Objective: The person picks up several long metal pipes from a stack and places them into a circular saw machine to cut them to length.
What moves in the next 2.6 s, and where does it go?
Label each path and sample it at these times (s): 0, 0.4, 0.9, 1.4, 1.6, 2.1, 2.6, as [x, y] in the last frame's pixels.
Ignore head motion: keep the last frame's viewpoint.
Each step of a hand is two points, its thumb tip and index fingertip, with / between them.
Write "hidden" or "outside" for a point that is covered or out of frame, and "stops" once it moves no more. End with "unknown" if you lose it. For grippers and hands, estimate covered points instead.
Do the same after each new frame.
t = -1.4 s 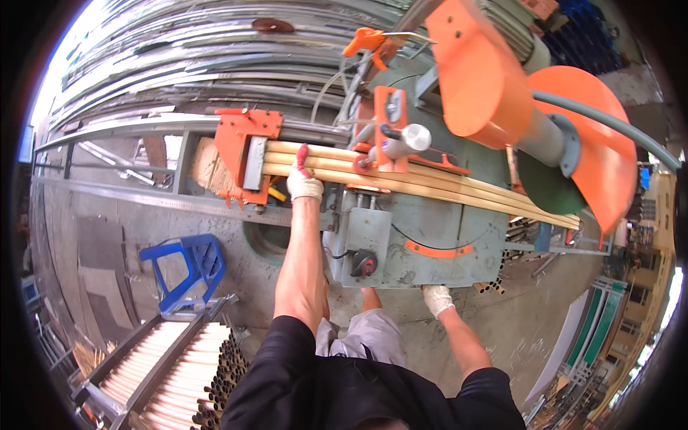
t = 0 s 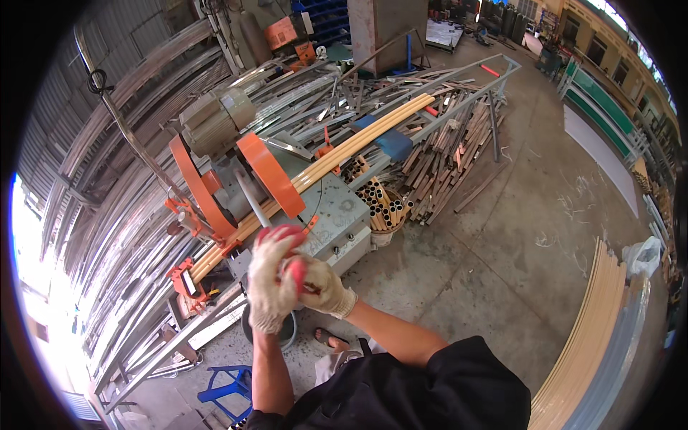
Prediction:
left hand: [299, 262]/[298, 239] [302, 275]/[317, 274] [307, 285]/[317, 277] [311, 288]/[323, 279] [313, 287]/[325, 283] [324, 294]/[334, 290] [332, 296]/[341, 296]
right hand: [290, 290]/[287, 278] [298, 308]/[288, 292] [303, 313]/[291, 294] [308, 314]/[296, 299] [311, 316]/[298, 300] [322, 317]/[311, 301] [327, 315]/[318, 300]

